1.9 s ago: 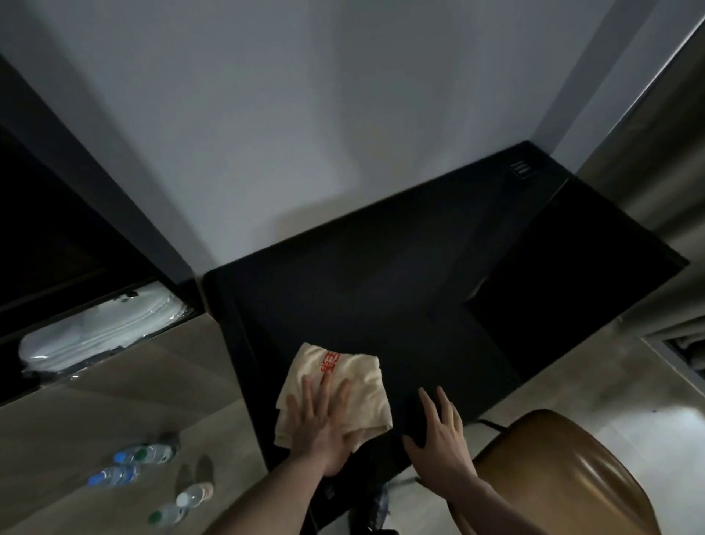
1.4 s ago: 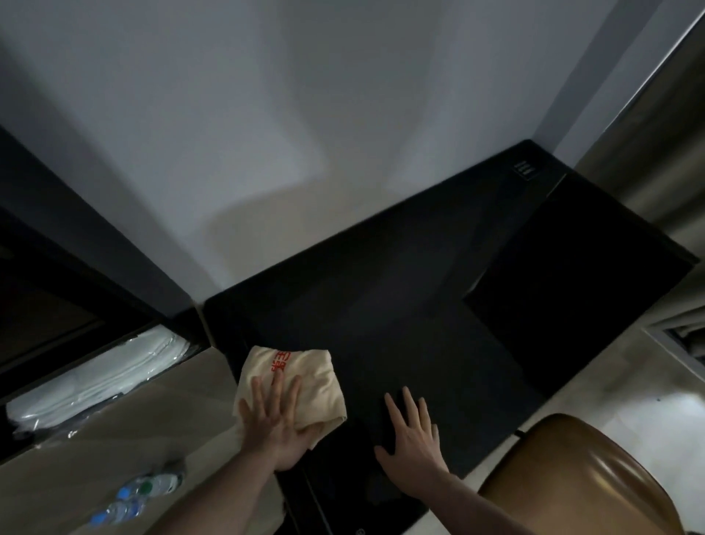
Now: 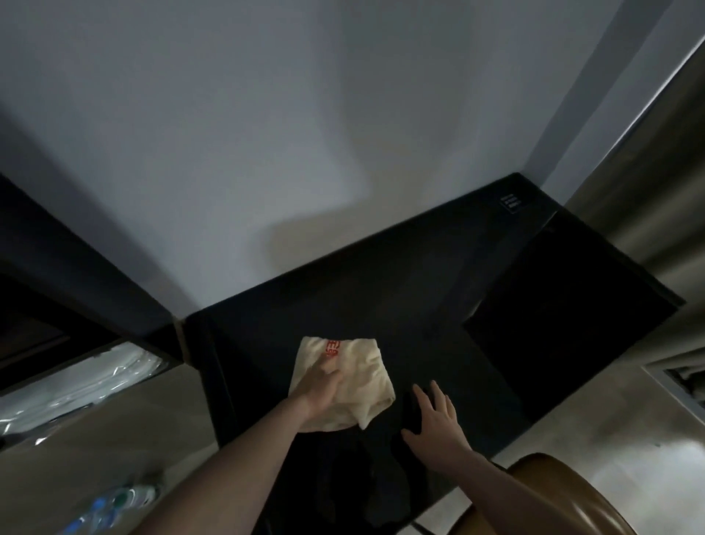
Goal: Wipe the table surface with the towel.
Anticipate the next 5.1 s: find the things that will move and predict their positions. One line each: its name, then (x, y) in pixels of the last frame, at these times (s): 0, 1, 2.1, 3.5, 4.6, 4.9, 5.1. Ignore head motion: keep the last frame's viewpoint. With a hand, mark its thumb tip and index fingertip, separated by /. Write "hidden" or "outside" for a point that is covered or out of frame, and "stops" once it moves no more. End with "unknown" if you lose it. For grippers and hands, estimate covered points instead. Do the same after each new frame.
cream towel with red characters: (342, 383) (393, 342) (441, 316) (564, 214) (477, 295) (474, 273) (473, 271)
left hand: (349, 363)/(343, 360) (324, 385)/(319, 354) (358, 361)/(348, 329) (465, 294)/(447, 254) (356, 388)/(330, 336) stops
right hand: (405, 431)/(418, 383) (364, 351)/(384, 318) (402, 304)/(437, 288) (530, 211)/(552, 203) (436, 301)/(466, 277) (433, 280)/(462, 258) (432, 279)/(460, 257)

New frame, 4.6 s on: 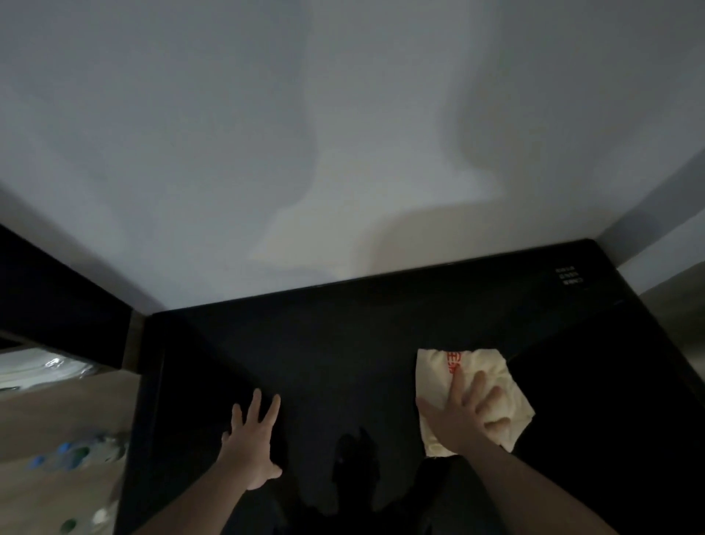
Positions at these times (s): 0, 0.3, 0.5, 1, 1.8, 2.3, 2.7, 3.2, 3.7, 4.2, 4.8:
cream towel with red characters: (469, 400) (476, 368) (476, 364) (360, 416) (338, 403) (265, 429) (152, 458) (172, 446) (170, 427) (132, 440) (249, 399)
left hand: (280, 468)/(275, 392) (282, 464)/(276, 389) (281, 464)/(274, 387) (220, 484)/(226, 414) (145, 499)/(147, 416) (116, 501)/(140, 419) (54, 487)/(90, 421) (181, 504)/(209, 434) (182, 476)/(199, 412) (118, 477)/(149, 422) (269, 420)/(276, 386)
right hand: (415, 390)/(465, 369) (422, 360)/(469, 341) (421, 358)/(468, 338) (300, 416)/(354, 388) (284, 400)/(337, 375) (207, 435)/(260, 399) (123, 474)/(165, 429) outside/(278, 494) outside/(293, 502) outside outside/(382, 485)

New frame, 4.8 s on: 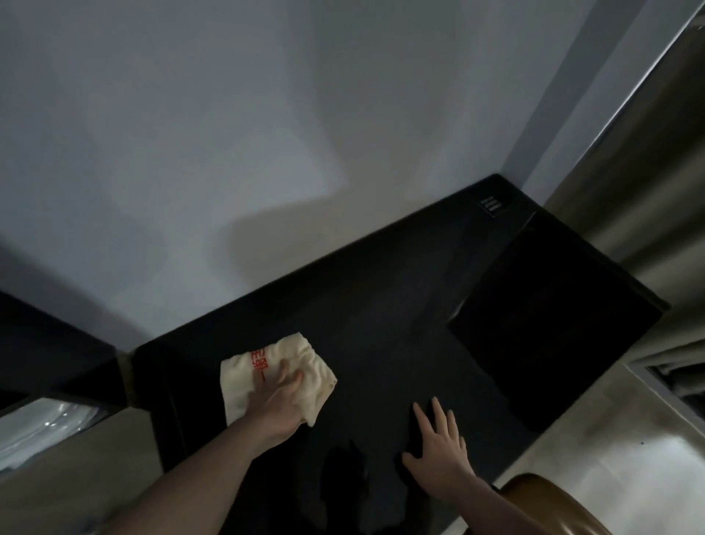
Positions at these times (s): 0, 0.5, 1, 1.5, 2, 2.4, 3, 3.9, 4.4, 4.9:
cream towel with red characters: (277, 382) (280, 389) (279, 389) (340, 334) (376, 323) (392, 311) (491, 252) (520, 229) (450, 292) (440, 289)
left hand: (304, 390)/(296, 363) (245, 485)/(230, 437) (257, 516)/(226, 453) (334, 432)/(279, 386) (323, 438)/(284, 383) (339, 402)/(310, 350) (444, 311)/(414, 269) (437, 309)/(410, 269) (333, 395)/(298, 345) (302, 426)/(270, 364)
right hand: (404, 450)/(418, 399) (347, 448)/(355, 388) (263, 424)/(267, 364) (330, 346)/(339, 308) (336, 339)/(360, 300) (351, 314)/(385, 289) (466, 249)/(485, 232) (488, 229)/(506, 218) (414, 303)/(432, 279) (401, 300)/(422, 276)

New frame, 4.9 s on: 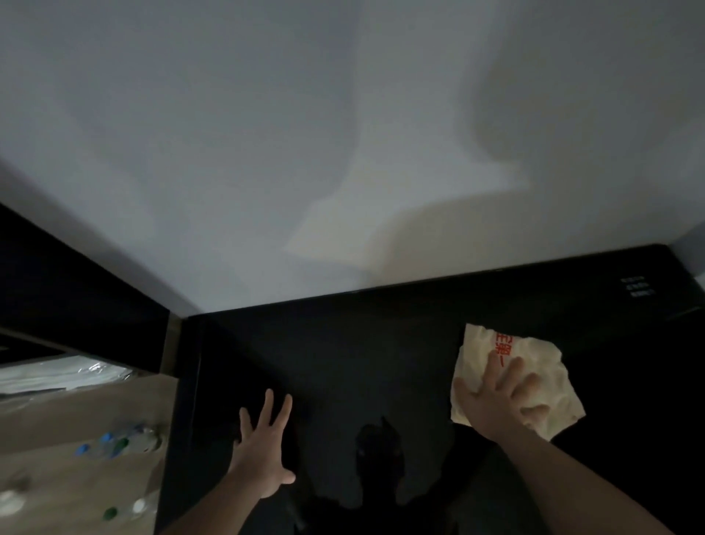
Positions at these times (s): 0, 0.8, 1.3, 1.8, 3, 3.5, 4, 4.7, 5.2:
cream towel with red characters: (513, 382) (427, 399) (348, 447) (359, 414) (205, 410) (227, 385) (226, 386) (307, 364) (343, 362)
left hand: (293, 473)/(285, 391) (200, 491)/(191, 413) (165, 493)/(177, 406) (174, 484)/(184, 398) (216, 447)/(208, 374) (246, 409)/(232, 357) (241, 412)/(234, 374) (341, 390)/(341, 348) (324, 407)/(318, 367)
right hand: (455, 377)/(495, 357) (367, 398)/(410, 374) (311, 433)/(366, 411) (322, 397)/(378, 383) (274, 469)/(317, 428) (330, 477)/(378, 435) (339, 503)/(380, 448) (454, 430)/(474, 389) (376, 385)/(394, 344)

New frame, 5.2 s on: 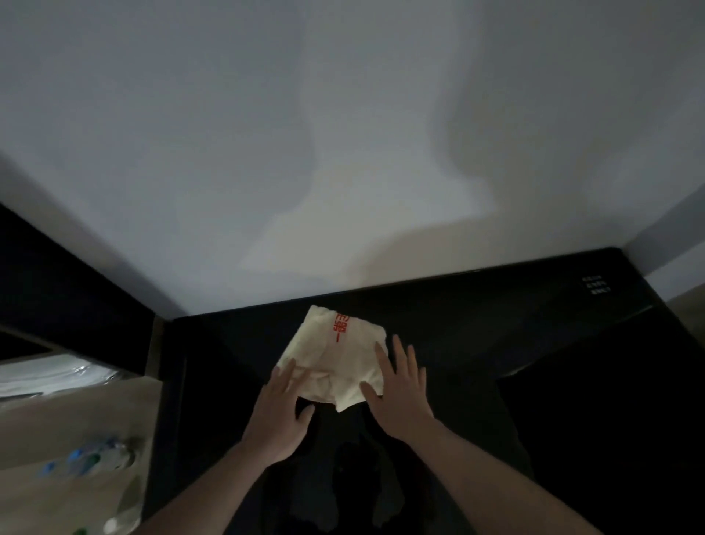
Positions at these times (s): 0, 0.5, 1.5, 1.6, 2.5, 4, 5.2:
cream towel with red characters: (333, 357) (339, 353) (566, 305) (577, 301) (611, 300) (495, 306) (377, 317)
left hand: (315, 402)/(308, 363) (285, 431)/(270, 383) (480, 375)/(455, 318) (479, 375)/(454, 315) (480, 377)/(456, 313) (336, 399)/(306, 344) (253, 414)/(243, 354)
right hand: (364, 378)/(381, 339) (308, 362)/(340, 328) (547, 313)/(564, 288) (558, 308)/(576, 284) (585, 297)/(605, 287) (464, 307)/(485, 289) (339, 322)/(364, 307)

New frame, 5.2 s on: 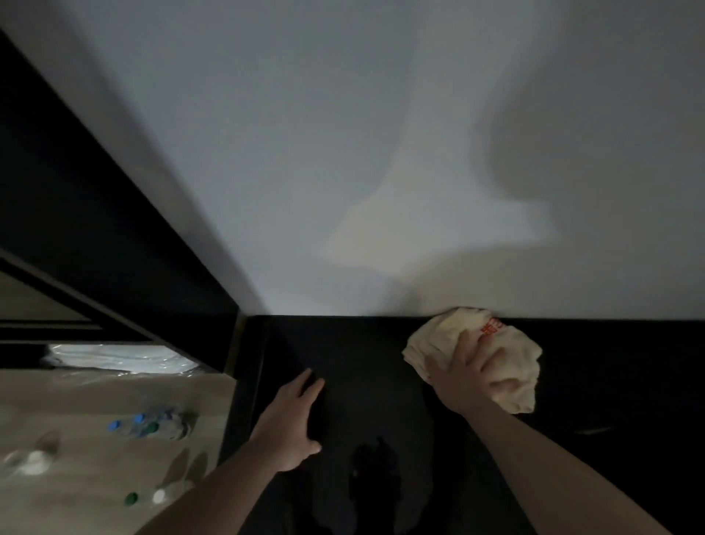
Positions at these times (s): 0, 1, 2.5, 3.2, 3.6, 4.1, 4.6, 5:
cream towel with red characters: (476, 357) (298, 355) (464, 366) (465, 364) (517, 360) (692, 361) outside outside
left hand: (329, 444)/(324, 372) (286, 411)/(290, 364) (485, 402)/(485, 361) (389, 414)/(384, 363) (460, 409)/(448, 358) (647, 421)/(623, 362) (682, 441)/(661, 359) (691, 442)/(669, 359)
right hand: (431, 355)/(458, 341) (345, 402)/(358, 354) (585, 467)/(602, 414) (422, 363)/(444, 322) (498, 363)/(506, 323) (680, 361)/(687, 327) outside outside

